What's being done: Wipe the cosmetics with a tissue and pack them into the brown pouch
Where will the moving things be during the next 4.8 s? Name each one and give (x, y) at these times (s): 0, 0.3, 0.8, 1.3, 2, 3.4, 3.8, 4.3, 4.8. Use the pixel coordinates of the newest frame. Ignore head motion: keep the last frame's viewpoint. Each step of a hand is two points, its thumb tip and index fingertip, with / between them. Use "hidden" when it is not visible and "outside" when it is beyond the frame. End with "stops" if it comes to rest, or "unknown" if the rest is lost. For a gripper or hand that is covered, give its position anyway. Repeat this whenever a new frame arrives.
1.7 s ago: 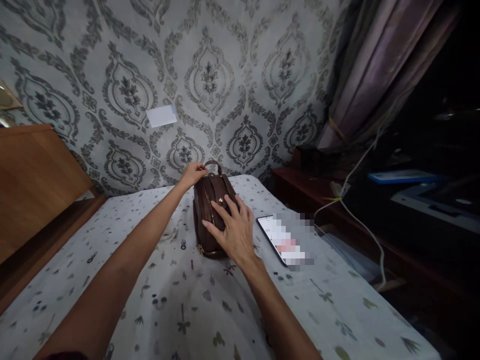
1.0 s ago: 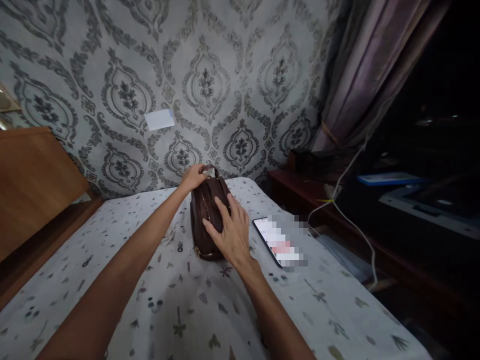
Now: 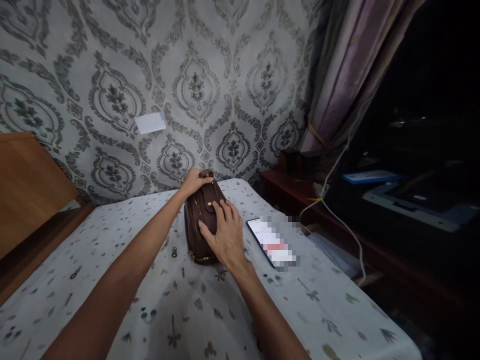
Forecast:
left hand: (212, 180)/(208, 182) (198, 179)/(191, 182) (193, 182)/(190, 185) (202, 186)/(205, 181) (215, 181)/(208, 186) (194, 185)/(195, 187) (196, 186)/(198, 185) (196, 188)/(201, 184) (195, 184)/(195, 189)
right hand: (202, 220)/(212, 203) (203, 221)/(203, 204) (202, 222)/(198, 211) (203, 221)/(209, 202) (201, 222)/(208, 204) (205, 222)/(205, 206) (207, 220)/(204, 204) (197, 222)/(200, 205) (195, 223)/(199, 209)

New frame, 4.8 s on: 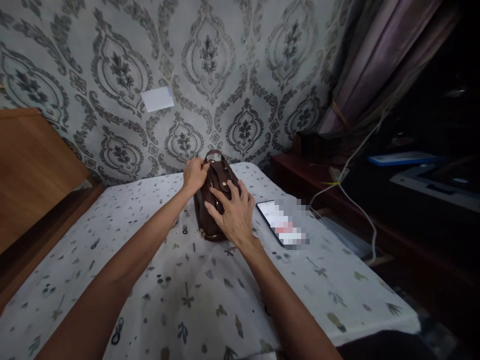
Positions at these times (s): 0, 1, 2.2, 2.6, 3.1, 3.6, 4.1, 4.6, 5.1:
left hand: (206, 165)/(206, 170) (226, 165)/(222, 168) (210, 173)/(203, 176) (213, 176)/(209, 177) (232, 168)/(225, 170) unknown
right hand: (208, 203)/(211, 190) (217, 207)/(227, 189) (217, 211)/(217, 195) (217, 211)/(220, 194) (230, 212)/(236, 195) (228, 211)/(234, 194) (226, 214)/(233, 196) (224, 213)/(232, 196) (222, 214)/(228, 194)

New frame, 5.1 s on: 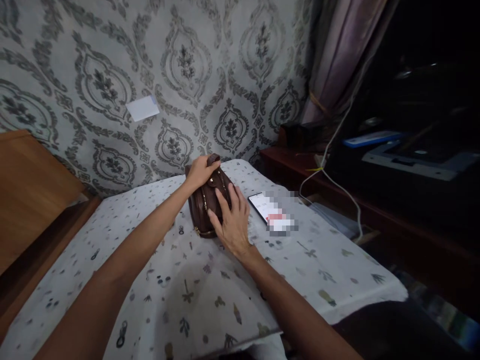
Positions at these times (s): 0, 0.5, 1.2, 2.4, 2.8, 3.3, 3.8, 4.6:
brown leather pouch: (209, 199) (205, 198) (200, 196) (204, 201) (207, 201) (211, 200) (210, 199) (209, 197)
left hand: (219, 162)/(215, 169) (197, 173)/(195, 176) (197, 188)/(193, 174) (195, 170)/(198, 176) (201, 173)/(202, 174) unknown
right hand: (211, 209)/(215, 190) (207, 206)/(203, 190) (209, 205)/(203, 189) (207, 209)/(204, 194) (210, 209)/(213, 191) (225, 200)/(236, 187) (219, 199)/(236, 185) (227, 195)/(229, 186)

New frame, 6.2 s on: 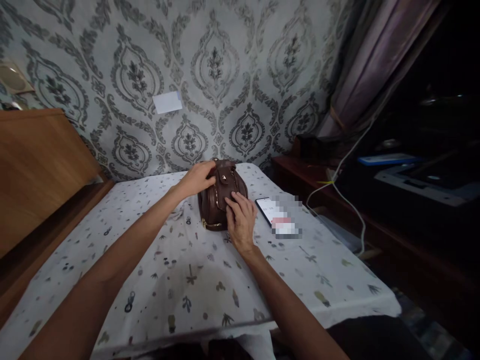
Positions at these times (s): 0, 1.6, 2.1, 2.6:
left hand: (214, 176)/(215, 176) (237, 170)/(230, 174) (297, 269)/(349, 291) (213, 211)/(229, 206)
right hand: (229, 207)/(223, 199) (228, 206)/(233, 192) unknown

